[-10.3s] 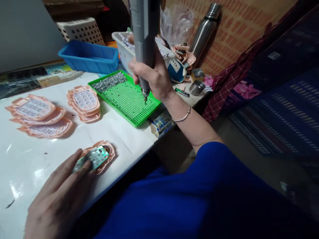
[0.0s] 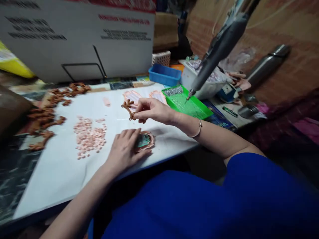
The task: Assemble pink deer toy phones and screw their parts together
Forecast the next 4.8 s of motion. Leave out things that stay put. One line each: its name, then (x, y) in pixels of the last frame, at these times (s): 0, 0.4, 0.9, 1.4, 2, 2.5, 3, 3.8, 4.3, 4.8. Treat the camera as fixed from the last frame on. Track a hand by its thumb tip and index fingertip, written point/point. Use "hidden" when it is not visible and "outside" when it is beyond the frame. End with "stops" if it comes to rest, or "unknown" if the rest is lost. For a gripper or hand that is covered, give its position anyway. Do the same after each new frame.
pink phone back shell with circuit board: (142, 141) (151, 149) (150, 148) (150, 148) (151, 148) (151, 148) (142, 123) (132, 95) (132, 94) (147, 116)
brown antler piece: (129, 109) (160, 136) (160, 140) (160, 141) (162, 146) (162, 146) (144, 122) (121, 91) (121, 91) (133, 106)
pink phone front shell with keypad: (132, 96) (132, 96) (132, 96) (132, 96) (132, 96) (132, 96) (132, 96) (134, 101) (134, 100) (146, 122)
left hand: (150, 149)/(144, 131) (158, 155)/(154, 138) (158, 153)/(151, 137) (157, 153)/(152, 136) stops
right hand: (133, 119)/(137, 116) (164, 144)/(162, 139) (164, 148)/(162, 146) (162, 147)/(163, 148) (156, 136)/(157, 139) (155, 136)/(158, 138) (152, 137)/(149, 119) (126, 100)/(128, 91) (127, 99)/(127, 90) (142, 127)/(138, 105)

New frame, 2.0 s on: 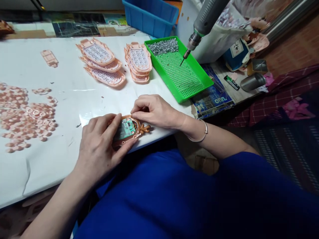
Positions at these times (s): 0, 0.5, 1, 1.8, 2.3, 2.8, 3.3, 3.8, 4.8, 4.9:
pink phone back shell with circuit board: (125, 130) (125, 130) (111, 94) (90, 44) (89, 43) (106, 80) (117, 90) (110, 94) (135, 124) (131, 123)
brown antler piece: (142, 126) (142, 126) (115, 93) (66, 33) (63, 31) (68, 57) (87, 71) (80, 77) (108, 100) (103, 98)
pink phone front shell with keypad: (97, 52) (97, 52) (97, 52) (99, 58) (98, 56) (108, 92) (117, 101) (112, 104) (132, 132) (129, 132)
right hand: (133, 114)/(135, 117) (133, 114)/(136, 116) (114, 119)/(113, 86) (79, 54)/(82, 35) (79, 50)/(80, 34) (102, 101)/(92, 60) (114, 112)/(103, 72) (112, 115)/(100, 80) (118, 106)/(128, 107) (118, 107)/(127, 105)

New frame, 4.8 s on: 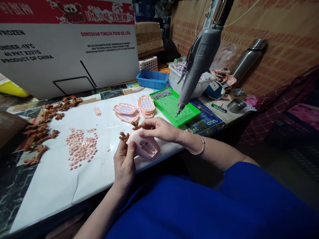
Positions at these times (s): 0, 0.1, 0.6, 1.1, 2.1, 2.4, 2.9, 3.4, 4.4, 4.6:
pink phone back shell with circuit board: (144, 144) (142, 144) (144, 148) (144, 151) (133, 142) (134, 142) (142, 145) (127, 140) (141, 140) (140, 140)
brown antler piece: (130, 131) (127, 130) (128, 131) (132, 133) (114, 129) (118, 130) (135, 143) (95, 136) (132, 126) (134, 191)
pink phone front shell with keypad: (143, 150) (140, 150) hidden hidden hidden hidden (145, 151) (134, 145) (135, 134) (137, 161)
left hand: (132, 140)/(134, 135) (132, 139)/(135, 135) (129, 139)/(136, 137) (132, 140)/(138, 134) (118, 137)/(125, 131) (121, 141)/(122, 133) (141, 149)/(135, 144) (110, 142)/(113, 130) (140, 154)/(136, 145) (129, 165)/(127, 149)
right hand: (135, 134)/(140, 134) (135, 134)/(139, 133) (129, 135)/(144, 137) (135, 136)/(141, 140) (135, 142)/(139, 145) (141, 144)/(143, 146) (137, 146)/(137, 141) (144, 147)/(144, 140) (150, 139)/(144, 138) (149, 152)/(144, 147)

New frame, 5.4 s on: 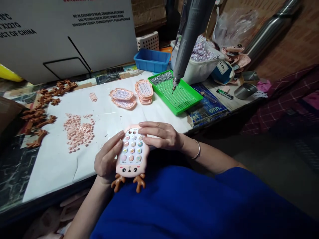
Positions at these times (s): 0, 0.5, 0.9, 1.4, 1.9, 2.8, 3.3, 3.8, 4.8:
pink phone back shell with circuit board: (130, 125) (126, 124) (118, 129) (116, 121) (113, 122) (119, 131) (124, 134) (121, 146) (118, 138)
brown antler piece: (129, 182) (105, 111) (94, 125) (96, 120) (90, 122) (94, 127) (100, 128) (106, 146) (104, 139)
pink phone front shell with keypad: (133, 151) (125, 132) (117, 136) (116, 126) (113, 128) (118, 139) (123, 140) (115, 151) (113, 143)
right hand: (147, 145)/(144, 143) (131, 126)/(137, 124) (124, 129)/(127, 118) (115, 131)/(110, 116) (115, 132)/(109, 120) (114, 143)/(105, 122) (115, 153)/(108, 127) (128, 172)/(115, 139) (120, 152)/(110, 138)

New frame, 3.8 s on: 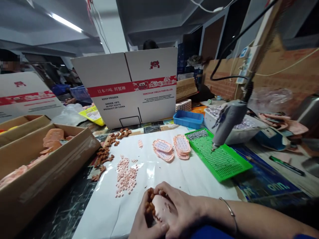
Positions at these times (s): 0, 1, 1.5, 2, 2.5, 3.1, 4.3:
pink phone back shell with circuit board: (163, 210) (162, 199) (163, 197) (164, 197) (166, 196) (167, 201) (156, 175)
brown antler piece: (150, 204) (150, 196) (152, 197) (156, 196) (155, 194) (157, 200) (140, 173)
pink phone front shell with keypad: (158, 216) (157, 204) (158, 203) (159, 202) (160, 201) (162, 207) (155, 182)
left hand: (165, 225)/(159, 191) (165, 223)/(156, 191) (166, 230)/(160, 187) (164, 236)/(158, 175) (164, 230)/(157, 174) outside/(160, 171) (156, 177)/(150, 170)
right hand: outside/(155, 197) (162, 219)/(153, 195) (163, 226)/(151, 189) (163, 219)/(151, 188) (165, 216)/(152, 186) (170, 228)/(156, 197) (155, 182)/(151, 171)

